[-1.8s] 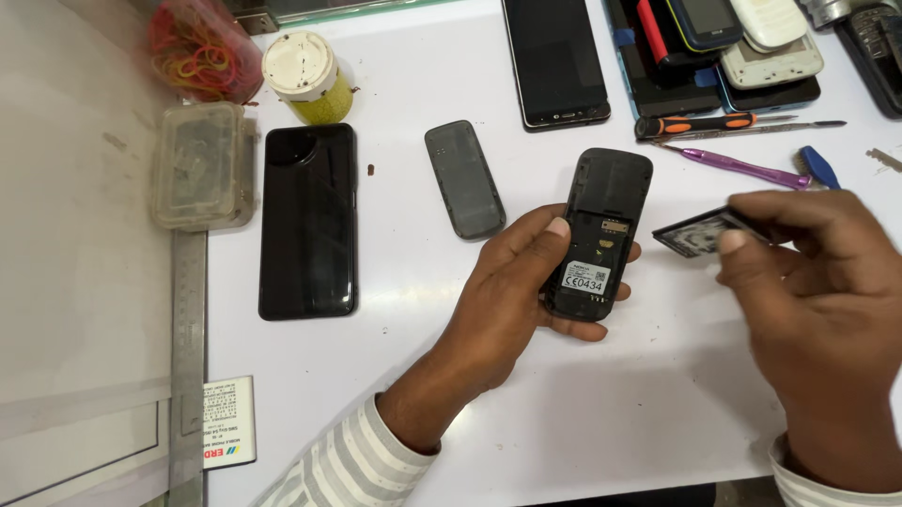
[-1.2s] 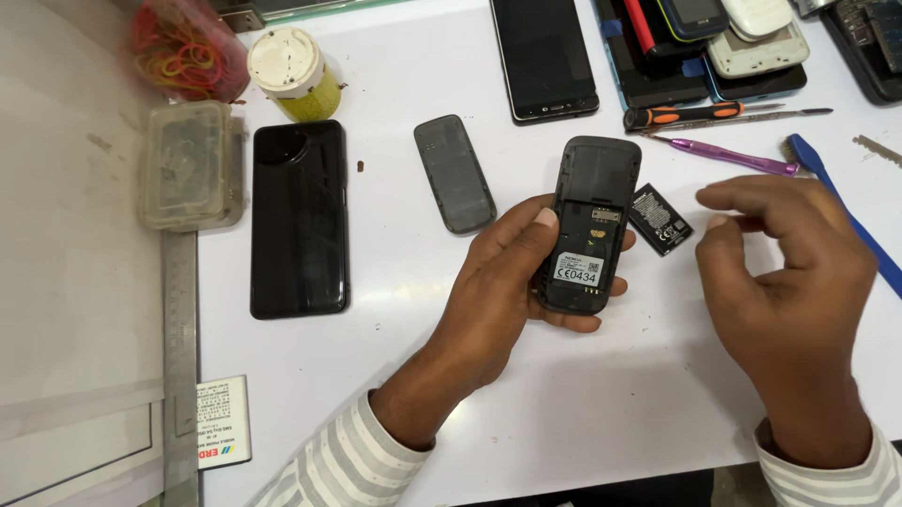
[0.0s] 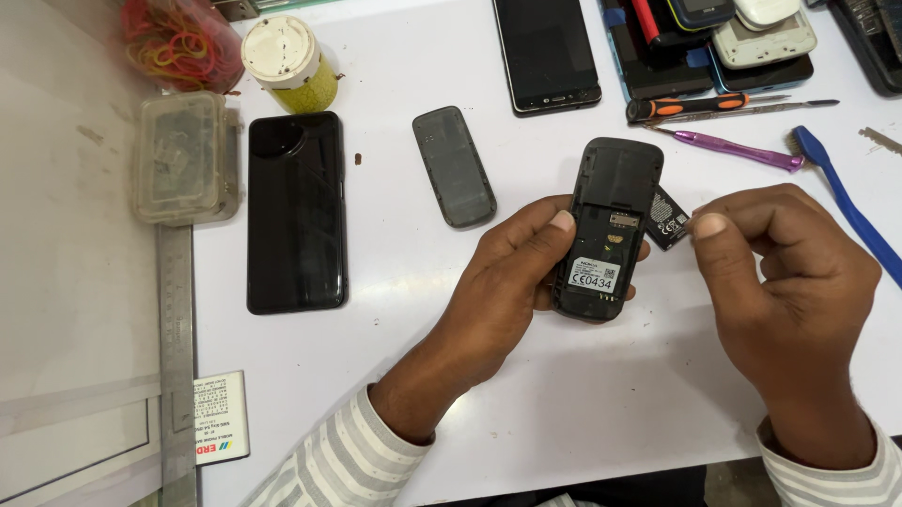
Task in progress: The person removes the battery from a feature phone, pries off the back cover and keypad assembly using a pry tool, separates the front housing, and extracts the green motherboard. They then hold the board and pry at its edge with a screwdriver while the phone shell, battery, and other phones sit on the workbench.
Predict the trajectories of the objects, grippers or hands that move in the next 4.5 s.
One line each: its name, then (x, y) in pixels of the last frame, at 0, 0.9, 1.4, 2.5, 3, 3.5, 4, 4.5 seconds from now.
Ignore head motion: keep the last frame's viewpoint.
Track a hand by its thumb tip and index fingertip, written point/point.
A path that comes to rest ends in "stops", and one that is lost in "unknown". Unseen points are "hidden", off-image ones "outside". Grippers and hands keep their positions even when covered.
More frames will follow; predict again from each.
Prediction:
black Nokia feature phone: (607, 230) (614, 216) (617, 241) (609, 254) (602, 258) (607, 260) (616, 257) (622, 223)
left hand: (563, 210)/(612, 204) (538, 196)/(554, 168) (563, 230)/(567, 173) (533, 212)/(572, 169) (551, 231)/(580, 177) (565, 238)/(590, 179) (581, 241)/(590, 177) (570, 193)/(587, 122)
right hand: (705, 223)/(706, 237) (691, 228)/(699, 208) (641, 286)/(616, 237) (616, 313)/(629, 244) (602, 314)/(622, 249) (608, 320)/(620, 256) (615, 319)/(618, 259) (661, 280)/(613, 235)

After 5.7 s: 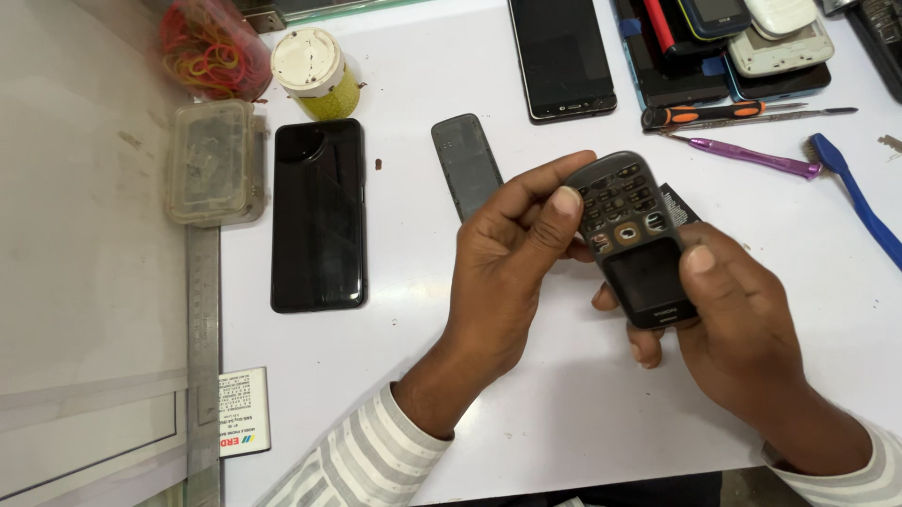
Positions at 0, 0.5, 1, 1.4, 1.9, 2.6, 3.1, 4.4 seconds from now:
black Nokia feature phone: (633, 239) (567, 302) (586, 320) (586, 321) (585, 321) (553, 254) (574, 330) (601, 247)
left hand: (570, 196)/(592, 161) (627, 244)/(608, 266) (659, 256)/(627, 283) (652, 248)/(626, 280) (648, 247)/(624, 280) (651, 242)/(593, 255) (650, 244)/(635, 288) (653, 241)/(616, 221)
right hand: (698, 247)/(629, 251) (662, 290)/(677, 264) (666, 280)/(685, 263) (667, 274)/(685, 247) (661, 270)/(676, 256) (683, 265)/(666, 280) (673, 263)/(675, 235) (608, 304)/(627, 291)

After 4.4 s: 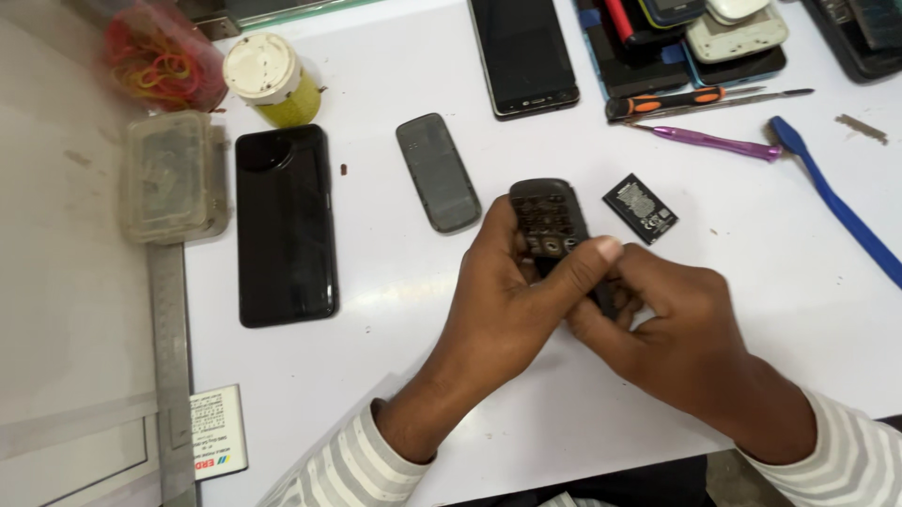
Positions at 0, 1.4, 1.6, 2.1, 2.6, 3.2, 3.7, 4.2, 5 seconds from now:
black Nokia feature phone: (560, 249) (558, 248) (566, 253) (566, 255) (560, 248) (582, 251) (581, 259) (574, 272) (565, 262)
flat metal pry tool: (733, 101) (744, 94) (744, 106) (758, 196) (790, 226) (825, 233) (831, 240) (819, 252) (760, 310)
left hand: (603, 244)/(572, 224) (595, 236)/(584, 192) (608, 250)/(597, 194) (615, 254)/(591, 194) (615, 258)/(583, 184) (618, 271)/(619, 172) (622, 280)/(616, 199) (619, 273)/(606, 193) (602, 276)/(596, 199)
right hand: (570, 303)/(588, 289) (718, 111)/(722, 96) (717, 116)/(711, 104) (716, 214)/(724, 197) (720, 225)/(722, 215) (696, 234)/(704, 226) (696, 243)/(700, 231) (674, 255)/(685, 245) (621, 266)/(627, 306)

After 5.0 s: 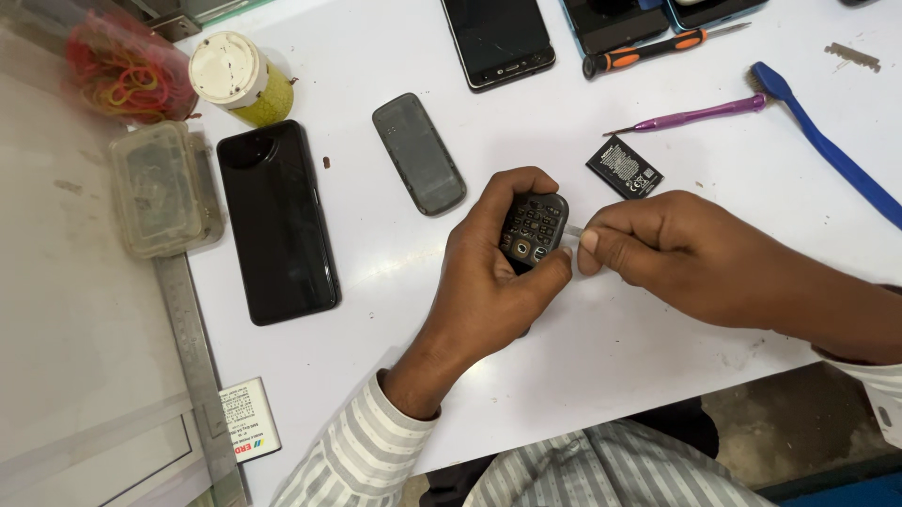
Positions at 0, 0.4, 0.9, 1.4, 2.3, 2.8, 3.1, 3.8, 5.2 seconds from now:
black Nokia feature phone: (528, 248) (526, 254) (530, 259) (532, 263) (525, 268) (526, 268) (523, 265) (532, 266) (495, 214)
flat metal pry tool: (705, 275) (699, 277) (700, 287) (702, 298) (677, 340) (677, 339) (675, 358) (691, 282) (667, 348)
left hand: (562, 257)/(552, 189) (561, 258)/(549, 190) (571, 262)/(555, 192) (562, 272)/(554, 198) (563, 246)/(549, 201) (561, 241)/(548, 203) (553, 234)/(534, 189) (567, 258)/(543, 210) (515, 191)/(501, 192)
right hand: (583, 243)/(593, 277) (577, 245)/(577, 280) (580, 264)/(580, 296) (576, 277)/(582, 293) (562, 319)/(575, 344) (564, 329)/(570, 325) (560, 332)/(563, 356) (636, 230)/(609, 245) (569, 313)/(559, 315)

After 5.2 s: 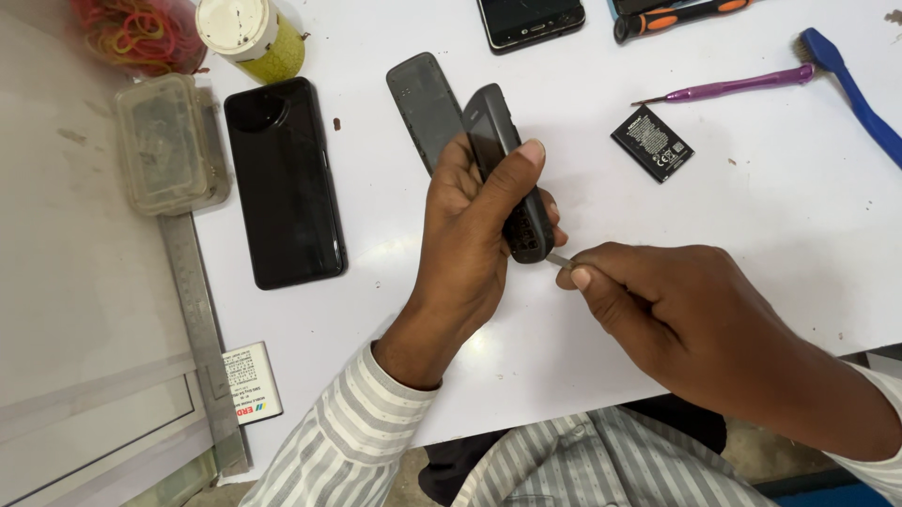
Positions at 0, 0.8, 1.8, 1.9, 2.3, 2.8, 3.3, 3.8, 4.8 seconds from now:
black Nokia feature phone: (507, 173) (490, 169) (532, 181) (535, 179) (556, 180) (563, 181) (555, 177) (561, 182) (573, 189)
flat metal pry tool: (684, 324) (691, 292) (704, 292) (705, 292) (729, 273) (723, 273) (721, 280) (724, 290) (748, 274)
left hand: (529, 147)/(515, 151) (530, 155)/(484, 124) (584, 195)/(532, 113) (595, 212)/(535, 108) (574, 261)/(541, 106) (572, 259)/(542, 110) (582, 261)/(555, 122) (588, 267)/(563, 126) (594, 258)/(548, 118)
right hand: (580, 283)/(569, 287) (571, 272)/(583, 266) (583, 274)/(593, 289) (587, 272)/(596, 289) (599, 271)/(601, 266) (606, 269)/(609, 267) (614, 253)/(609, 274) (596, 269)/(606, 286) (618, 267)/(628, 255)

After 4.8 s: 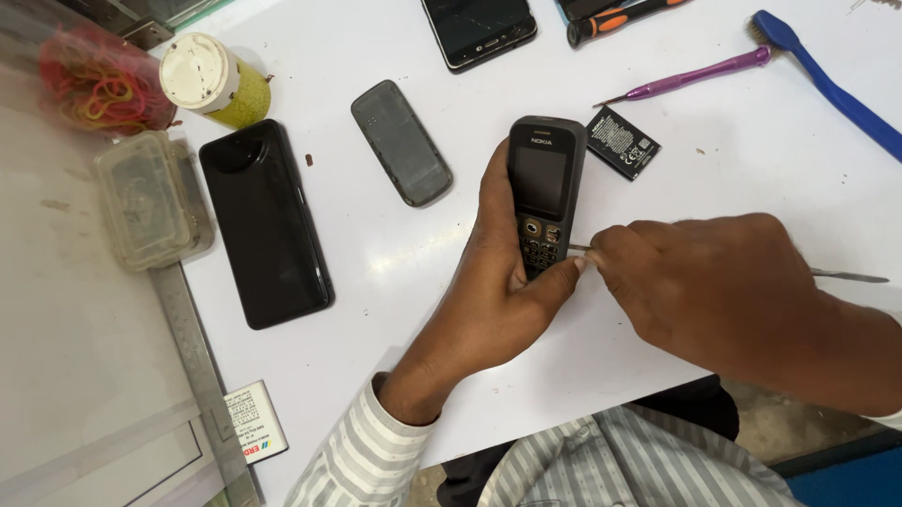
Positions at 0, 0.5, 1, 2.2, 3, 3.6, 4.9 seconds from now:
black Nokia feature phone: (544, 199) (540, 199) (548, 203) (563, 202) (559, 209) (550, 210) (572, 226)
flat metal pry tool: (727, 263) (725, 266) (719, 253) (727, 256) (736, 257) (719, 257) (768, 252)
left hand: (573, 264)/(511, 132) (569, 268)/(522, 136) (588, 241)/(547, 149) (589, 233)/(521, 135) (586, 234)/(541, 145) (582, 222)/(530, 156) (597, 239)/(554, 163)
right hand: (599, 269)/(609, 255) (595, 242)/(590, 256) (597, 238)/(599, 257) (607, 226)/(600, 256) (614, 233)/(610, 260) (594, 230)/(608, 256) (632, 235)/(648, 235)

